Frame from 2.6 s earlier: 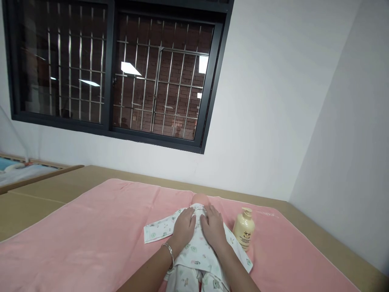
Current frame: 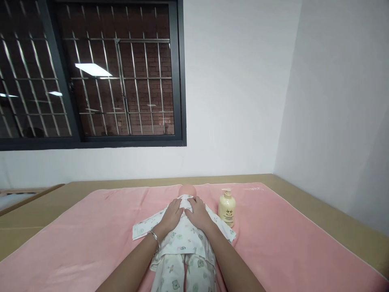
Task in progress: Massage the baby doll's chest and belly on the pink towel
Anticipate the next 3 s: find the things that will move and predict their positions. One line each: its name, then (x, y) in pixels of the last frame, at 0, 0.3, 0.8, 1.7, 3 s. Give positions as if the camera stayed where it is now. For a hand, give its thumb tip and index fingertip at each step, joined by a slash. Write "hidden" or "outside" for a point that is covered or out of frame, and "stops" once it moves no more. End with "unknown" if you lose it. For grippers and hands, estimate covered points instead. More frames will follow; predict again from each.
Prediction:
left hand: (182, 207)/(185, 202) (182, 206)/(184, 198) (176, 209)/(177, 203) (198, 191)/(214, 194) (176, 188)/(187, 183)
right hand: (186, 208)/(186, 200) (186, 207)/(187, 198) (194, 212)/(194, 203) (219, 198)/(217, 185) (176, 193)/(177, 178)

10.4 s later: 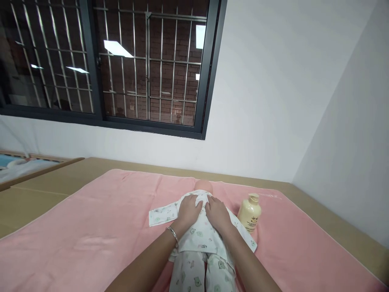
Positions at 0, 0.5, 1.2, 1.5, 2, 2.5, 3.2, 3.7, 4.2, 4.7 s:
left hand: (201, 200)/(199, 196) (201, 200)/(198, 194) (201, 200)/(200, 200) (200, 201)/(196, 200) (200, 201)/(198, 203) (200, 200)/(198, 205) (199, 201)/(198, 204) (198, 201)/(199, 204) (199, 200)/(199, 205) (198, 199)/(198, 200)
right hand: (208, 202)/(206, 199) (208, 201)/(208, 195) (207, 201)/(207, 198) (208, 202)/(208, 201) (209, 202)/(209, 204) (209, 202)/(210, 207) (210, 202)/(209, 205) (209, 203)/(207, 205) (209, 202)/(208, 205) (205, 203)/(204, 198)

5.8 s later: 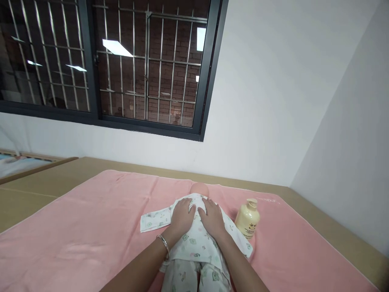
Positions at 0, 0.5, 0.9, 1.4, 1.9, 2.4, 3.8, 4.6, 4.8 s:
left hand: (193, 205)/(193, 199) (190, 208)/(197, 205) (192, 208)/(198, 201) (192, 208)/(197, 202) (192, 208)/(198, 205) (191, 207)/(196, 200) (190, 208)/(197, 204) (191, 207)/(197, 199) (191, 209)/(201, 201)
right hand: (200, 207)/(202, 197) (200, 211)/(195, 205) (201, 209)/(199, 198) (201, 209)/(198, 197) (201, 209)/(198, 199) (202, 209)/(199, 200) (204, 210)/(199, 204) (204, 209)/(200, 200) (204, 210)/(197, 203)

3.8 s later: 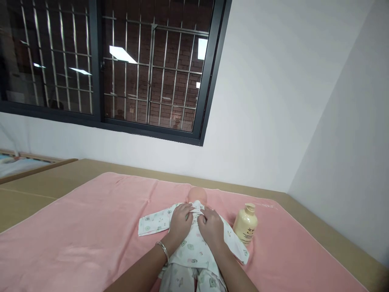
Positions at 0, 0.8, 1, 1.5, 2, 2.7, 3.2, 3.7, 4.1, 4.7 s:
right hand: (203, 214)/(198, 208) (203, 213)/(200, 204) (203, 214)/(196, 207) (203, 213)/(200, 203) (203, 213)/(201, 203) (203, 214)/(201, 205) (204, 213)/(206, 208) (203, 214)/(199, 205) stops

